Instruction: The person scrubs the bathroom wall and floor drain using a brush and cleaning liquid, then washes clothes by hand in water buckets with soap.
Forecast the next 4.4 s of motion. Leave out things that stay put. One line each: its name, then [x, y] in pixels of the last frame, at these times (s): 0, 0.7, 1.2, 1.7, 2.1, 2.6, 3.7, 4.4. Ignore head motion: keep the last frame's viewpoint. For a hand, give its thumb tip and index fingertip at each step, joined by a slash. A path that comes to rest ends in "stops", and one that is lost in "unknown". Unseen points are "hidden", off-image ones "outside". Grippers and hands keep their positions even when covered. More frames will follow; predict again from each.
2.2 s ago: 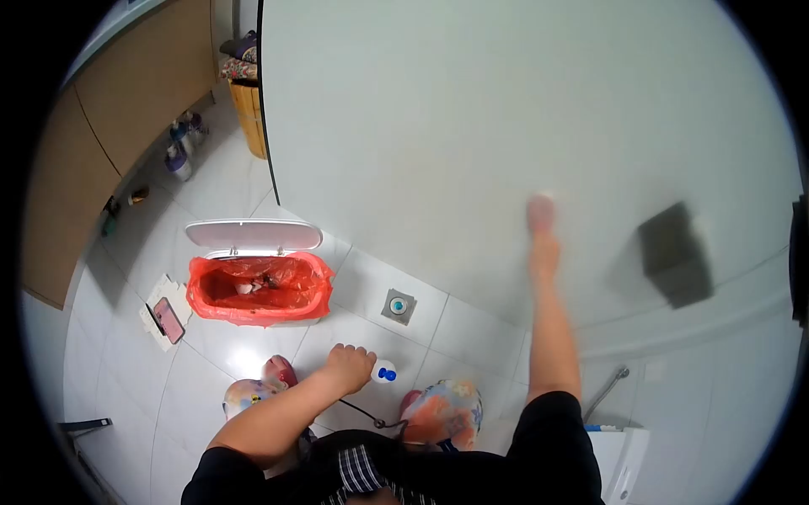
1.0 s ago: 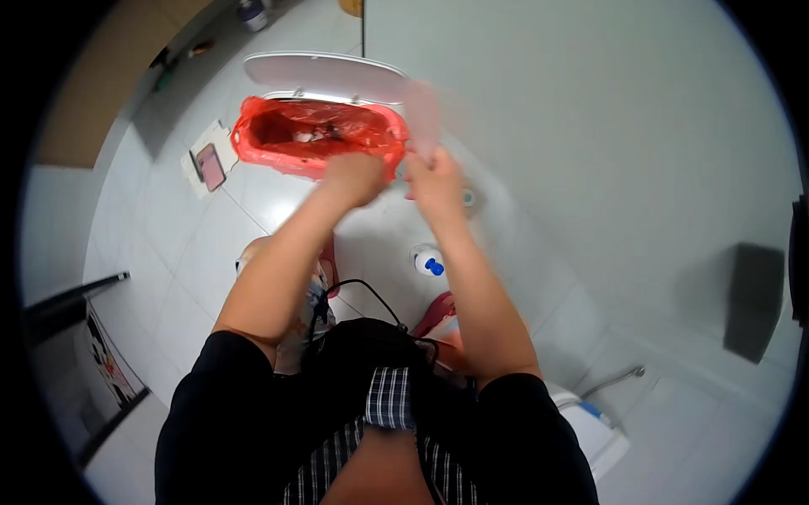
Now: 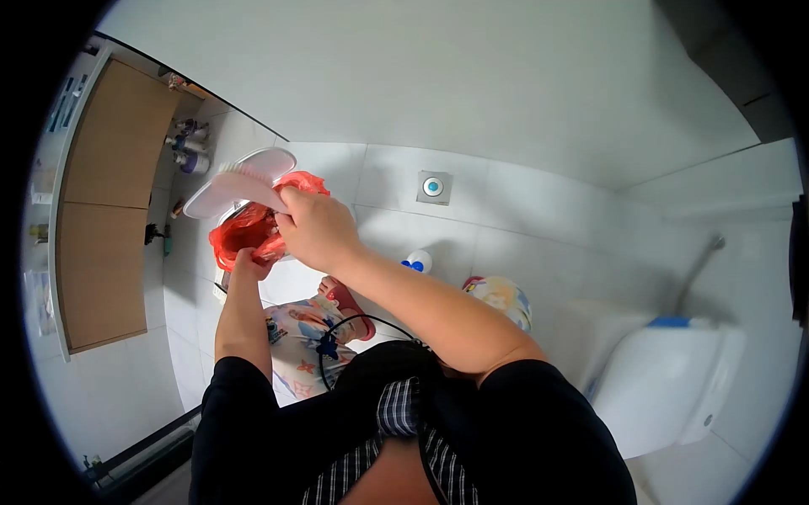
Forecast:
pink scrub brush: [245, 189] [263, 172] [273, 156] [280, 143] [285, 137] [296, 137] [301, 142] [274, 121]
white trash bin with red liner: [259, 225] [267, 222] [263, 226] [257, 227] [266, 220] [276, 217] [275, 218] [432, 173]
left hand: [255, 244]/[263, 242] [249, 241]/[255, 234] [249, 244]/[257, 242] [238, 240]/[242, 252] [217, 230]/[209, 224] [219, 225]/[224, 229] [232, 245]/[235, 247] [352, 169]/[355, 167]
right hand: [281, 211]/[290, 206] [277, 202]/[284, 200] [284, 188]/[286, 187] [289, 179]/[292, 175] [291, 174]/[294, 171] [302, 169]/[307, 167] [309, 175]/[314, 170] [308, 161]/[320, 159]

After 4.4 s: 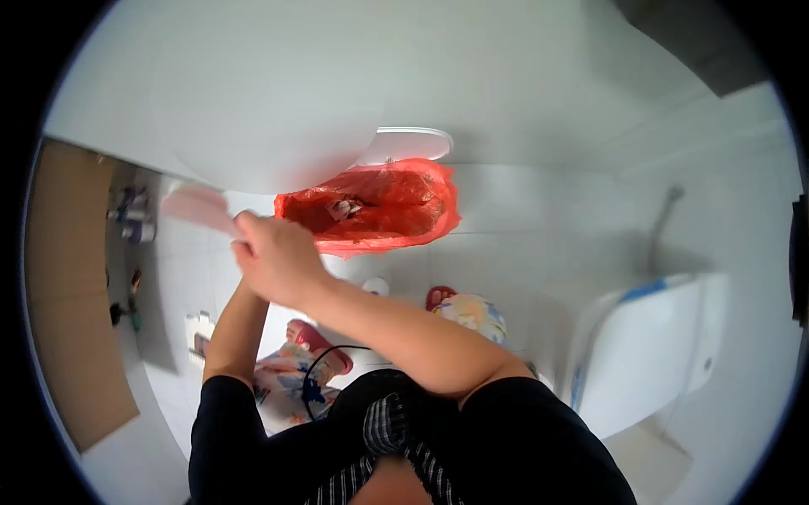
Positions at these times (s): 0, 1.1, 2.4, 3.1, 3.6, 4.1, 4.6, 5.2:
pink scrub brush: [200, 208] [208, 231] [210, 253] [205, 246] [223, 232] [226, 216] hidden hidden
white trash bin with red liner: [367, 207] [425, 193] stops
left hand: [290, 218]/[294, 215] [315, 275]/[316, 260] [300, 297]/[301, 287] [300, 295]/[303, 283] [333, 295]/[325, 284] [337, 299]/[328, 285] [332, 300]/[324, 292] [328, 305]/[325, 298]
right hand: [240, 239]/[250, 234] [245, 255]/[254, 249] [239, 263]/[249, 258] [236, 258]/[241, 251] [240, 249]/[250, 249] [243, 239]/[249, 224] [238, 243]/[243, 227] [246, 240]/[247, 228]

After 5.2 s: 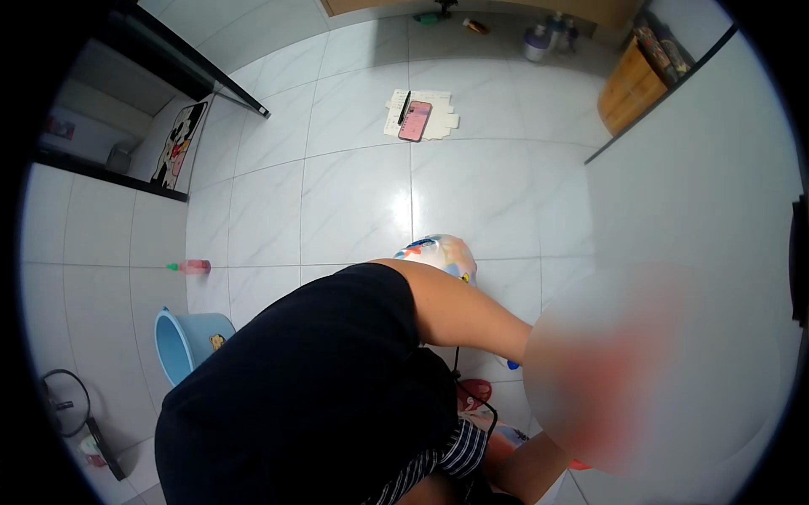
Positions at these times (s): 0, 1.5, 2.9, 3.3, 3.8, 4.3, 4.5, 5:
white cleaner bottle with blue cap: [512, 364] hidden [627, 309] [598, 320] [583, 319] [584, 314] [580, 313] [557, 279]
left hand: [552, 368]/[555, 362] [502, 354]/[510, 349] [624, 288]/[612, 269] [636, 278]/[617, 264] [618, 301]/[602, 308] [614, 299]/[603, 306] [606, 298]/[592, 301] [579, 262]/[564, 259]
right hand: [638, 327]/[642, 319] [646, 333]/[652, 330] [608, 336]/[640, 322] [596, 313]/[595, 301] [612, 307]/[594, 296] [608, 302]/[588, 291] [603, 301]/[584, 293] [577, 265]/[559, 265]

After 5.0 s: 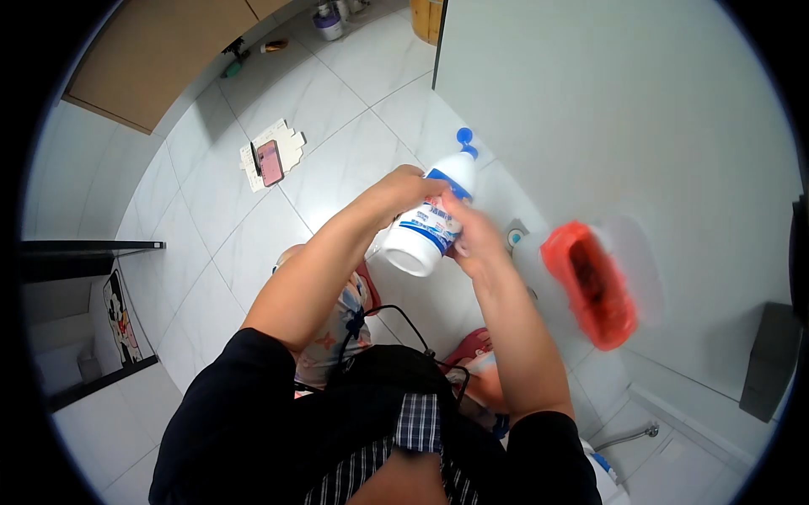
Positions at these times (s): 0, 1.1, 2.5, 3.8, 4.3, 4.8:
pink scrub brush: hidden [545, 233] [444, 103] [444, 188] [499, 195] [397, 149]
white cleaner bottle with blue cap: [432, 213] [324, 129] [322, 139] [318, 136] [330, 140] [323, 132]
left hand: [445, 183]/[435, 188] [315, 158]/[316, 133] [332, 148]/[318, 140] [328, 144]/[312, 134] [340, 147]/[324, 136] [332, 139]/[315, 129]
right hand: [445, 186]/[435, 197] [537, 250]/[534, 237] [453, 118]/[443, 103] [462, 208]/[449, 183] [489, 219]/[495, 194] [408, 162]/[404, 146]

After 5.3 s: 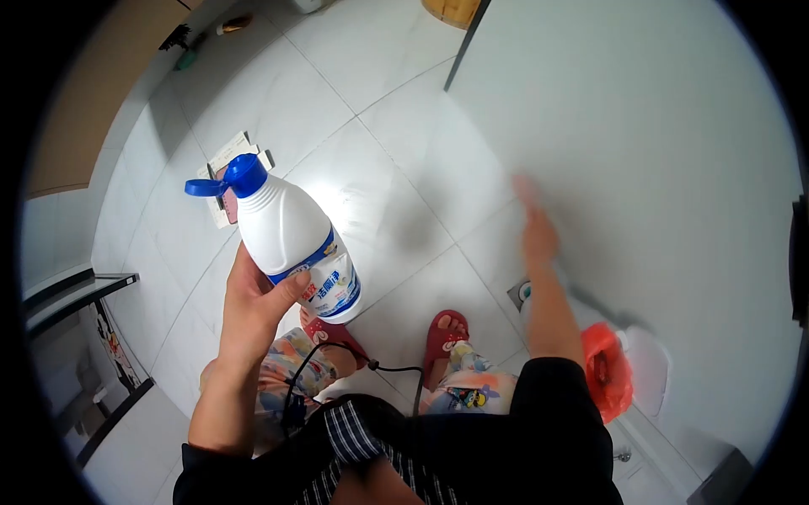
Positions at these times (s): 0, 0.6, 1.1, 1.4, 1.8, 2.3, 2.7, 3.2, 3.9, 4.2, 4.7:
pink scrub brush: [526, 193] [522, 137] [581, 182] [620, 197] [507, 176] [471, 115] [523, 220] [515, 227] [443, 237] [433, 264] [224, 377]
white cleaner bottle with blue cap: [296, 244] [289, 250] [284, 263] [296, 273] [293, 271] [317, 257] [304, 262] [301, 282] [285, 298] [135, 373] [213, 479]
left hand: [310, 271]/[284, 222] [300, 280]/[277, 225] [297, 296]/[277, 238] [305, 308]/[283, 249] [310, 301]/[283, 254] [337, 289]/[307, 240] [319, 292]/[293, 247] [319, 318]/[293, 264] [289, 335]/[258, 282] [169, 387]/[135, 369] [207, 484]/[208, 473]
right hand: [529, 208]/[534, 212] [526, 157]/[532, 168] [580, 207]/[579, 212] [613, 214]/[609, 213] [511, 184]/[514, 191] [480, 134]/[484, 136] [520, 240]/[521, 237] [511, 230]/[500, 241] [451, 253]/[454, 259] [442, 283]/[452, 288] [257, 404]/[291, 380]

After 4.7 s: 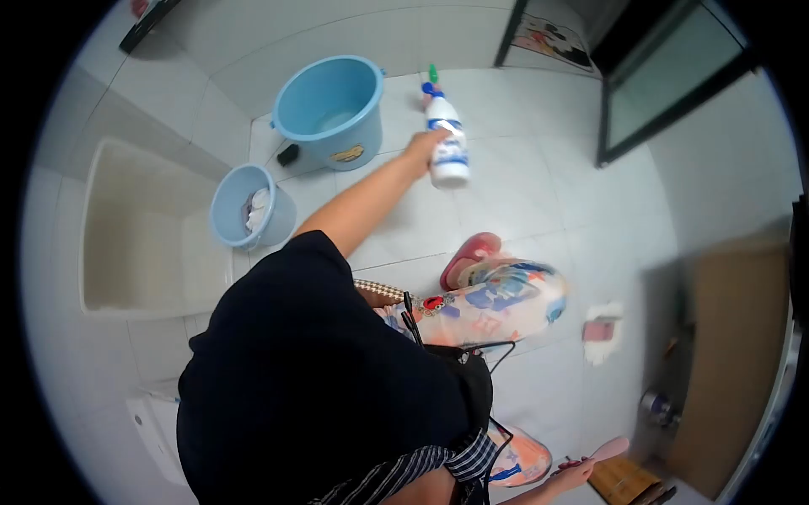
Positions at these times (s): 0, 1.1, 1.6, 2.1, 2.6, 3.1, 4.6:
pink scrub brush: [607, 451] [665, 303] [648, 224] [601, 183] [581, 218] [598, 222] [553, 206]
white cleaner bottle with blue cap: [445, 138] [327, 116] [392, 127] [383, 119] [405, 138] [409, 132] [459, 182]
large blue bucket: [330, 111] [330, 111] [330, 111] [330, 111] [330, 111] [330, 111] [481, 157]
left hand: [450, 127]/[452, 133] [347, 113]/[347, 108] [422, 125]/[422, 121] [423, 120]/[421, 118] [418, 138]/[412, 121] [414, 137]/[407, 121] [469, 224]/[465, 221]
right hand: [596, 457]/[585, 454] [660, 320]/[650, 328] [644, 240]/[632, 248] [605, 204]/[594, 216] [592, 239]/[586, 251] [604, 244]/[596, 253] [572, 238]/[565, 214]

